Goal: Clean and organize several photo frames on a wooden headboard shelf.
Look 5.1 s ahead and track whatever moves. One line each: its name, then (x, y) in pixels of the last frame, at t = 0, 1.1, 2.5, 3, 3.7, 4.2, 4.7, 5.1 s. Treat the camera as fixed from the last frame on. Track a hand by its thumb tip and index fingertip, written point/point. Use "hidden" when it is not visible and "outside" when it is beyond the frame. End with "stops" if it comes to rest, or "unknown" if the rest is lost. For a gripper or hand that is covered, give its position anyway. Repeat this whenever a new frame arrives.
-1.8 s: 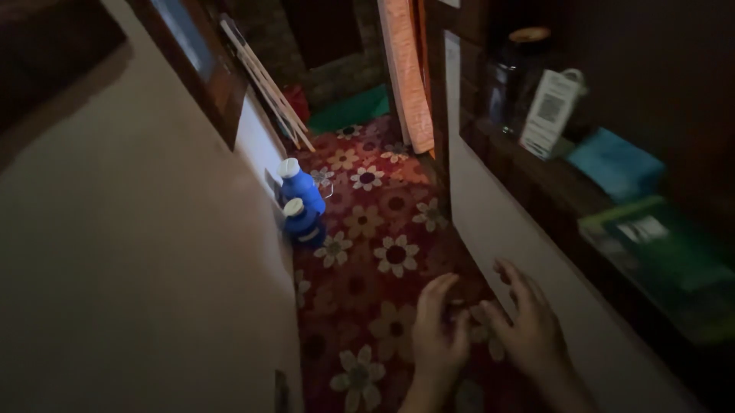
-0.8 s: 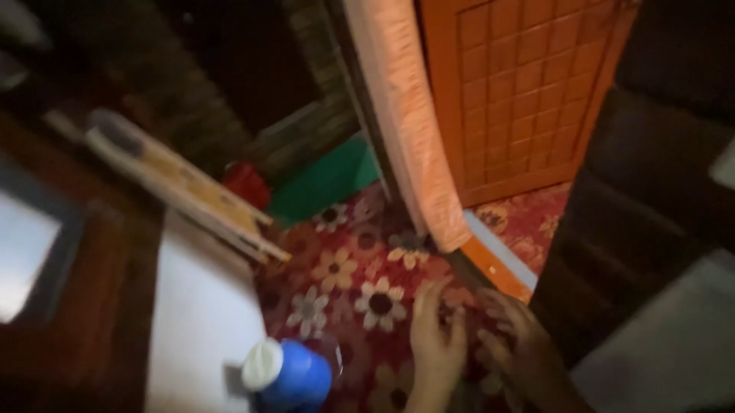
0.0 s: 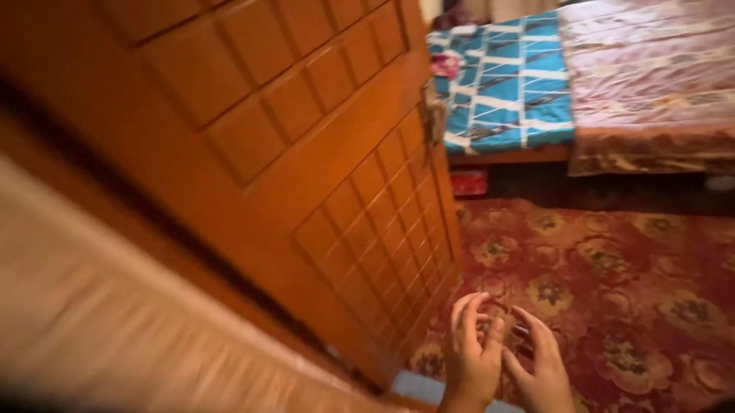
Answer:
coiled white cable: hidden (484, 80) (476, 150) (420, 138) (378, 196) stops
framed photo of man by tent: hidden (402, 163) (402, 163) (402, 163) (402, 163) (405, 180) (408, 144) (422, 86)
framed portrait of elderly man: hidden (382, 163) (382, 163) (382, 163) (382, 163) (382, 163) (398, 157) (405, 110)
beige dusting cloth: hidden (415, 158) (415, 158) (415, 158) (415, 158) (416, 178) (419, 145) (431, 89)
left hand: (499, 319)/(487, 296) (506, 139)/(499, 126) (464, 180)/(457, 185) (425, 168)/(420, 185) (384, 219)/(383, 223) (416, 207)/(411, 227) (415, 177)/(414, 186) (420, 129)/(415, 133)
right hand: (505, 349)/(518, 312) (510, 126)/(512, 117) (475, 173)/(473, 172) (423, 154)/(417, 155) (410, 183)/(408, 183) (423, 194)/(421, 183) (431, 160)/(427, 162) (439, 106)/(434, 111)

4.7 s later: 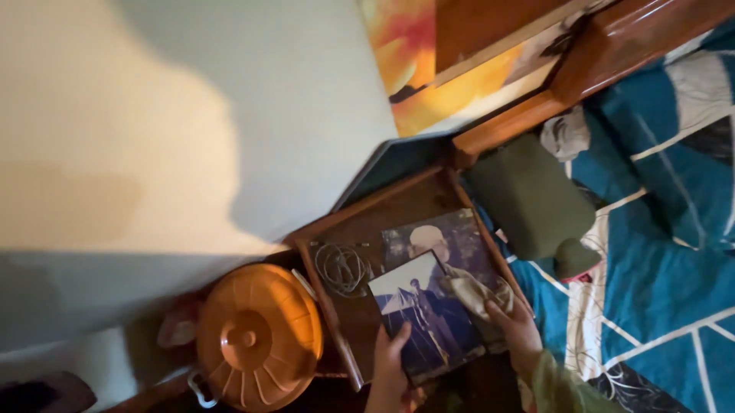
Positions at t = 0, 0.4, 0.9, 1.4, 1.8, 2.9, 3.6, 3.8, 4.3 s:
framed photo of man by tent: (425, 318) outside hidden hidden hidden hidden outside outside outside
framed portrait of elderly man: (436, 247) (530, 250) outside hidden hidden hidden (606, 212) (550, 276) (572, 240)
beige dusting cloth: (480, 295) (672, 346) hidden hidden hidden hidden outside outside outside
left hand: (407, 323)/(404, 310) (462, 367)/(466, 321) (680, 388)/(669, 330) outside outside outside (590, 277)/(600, 274) (530, 285)/(537, 270) (547, 251)/(531, 219)
right hand: (489, 305)/(488, 285) (643, 319)/(623, 289) unknown

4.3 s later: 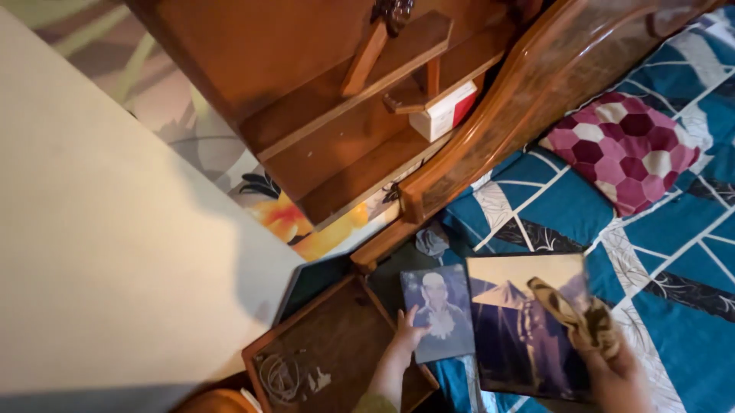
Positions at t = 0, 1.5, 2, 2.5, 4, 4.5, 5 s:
framed photo of man by tent: (533, 326) (547, 331) (567, 302) (548, 363) (520, 343) (489, 316) (495, 334)
framed portrait of elderly man: (438, 313) hidden outside stops
beige dusting cloth: (580, 321) (620, 340) (650, 350) (623, 275) (607, 290) (586, 303) (614, 294)
left hand: (430, 325)/(417, 303) (542, 360)/(525, 338) outside/(408, 395) (487, 331)/(472, 314) (490, 342)/(464, 315) (442, 325)/(431, 308) (430, 326)/(429, 314)
right hand: (581, 337)/(593, 312) (617, 322)/(600, 294) (649, 242)/(659, 185) (603, 295)/(600, 235) (608, 300)/(601, 246) (576, 317)/(586, 282) (589, 331)/(626, 247)

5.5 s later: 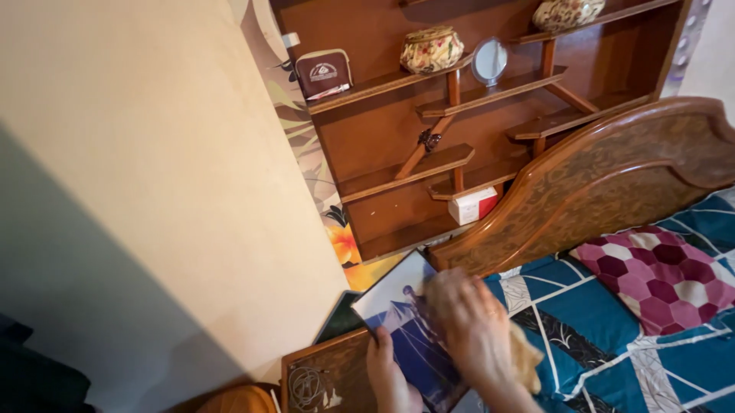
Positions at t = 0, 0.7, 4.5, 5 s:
framed photo of man by tent: (416, 327) (362, 254) hidden (362, 304)
beige dusting cloth: (488, 327) (374, 279) hidden (365, 321)
small white and red tube: (328, 92) (328, 92) (435, 239) (442, 236)
left hand: (378, 329)/(387, 317) (354, 268)/(350, 262) unknown
right hand: (439, 321)/(430, 281) (359, 242)/(353, 235) (425, 247)/(428, 244) (435, 238)/(437, 236)

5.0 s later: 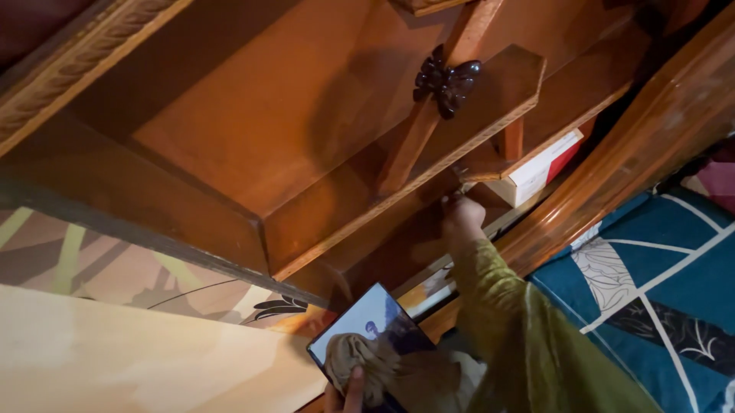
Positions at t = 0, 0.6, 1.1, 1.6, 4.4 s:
framed photo of man by tent: (373, 342) (391, 314) (388, 379) (415, 375) (91, 385)
beige dusting cloth: (385, 369) (390, 346) (402, 300) (385, 350) (473, 268)
left hand: (358, 373)/(340, 354) (371, 339)/(367, 327) (379, 359)/(393, 329) (374, 364)/(390, 327) (124, 277)/(164, 239)
right hand: (451, 193)/(454, 189) (411, 363)/(402, 340) (403, 357)/(392, 307) (392, 402)/(382, 353) (472, 226)/(480, 228)

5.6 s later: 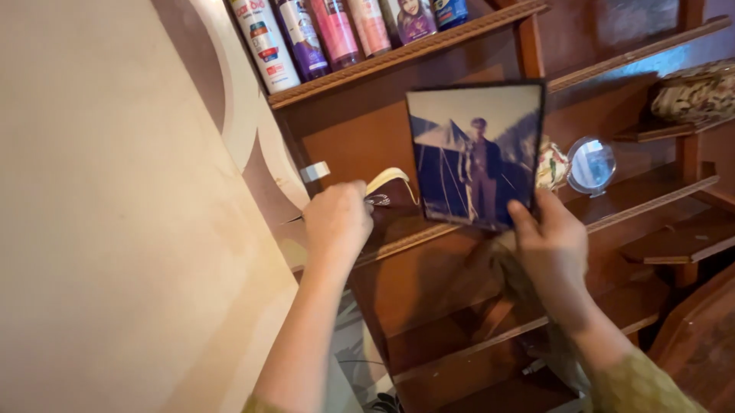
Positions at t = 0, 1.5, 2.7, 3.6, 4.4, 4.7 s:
framed photo of man by tent: (475, 156) (341, 235) stops
beige dusting cloth: (514, 270) outside outside outside outside outside
maroon zippered pouch: (385, 195) (382, 386) outside outside outside outside
left hand: (360, 211)/(360, 205) (374, 404)/(371, 369) outside outside/(386, 406) outside outside
right hand: (509, 204)/(520, 193) (383, 407)/(387, 365) (412, 403)/(413, 403) outside outside outside

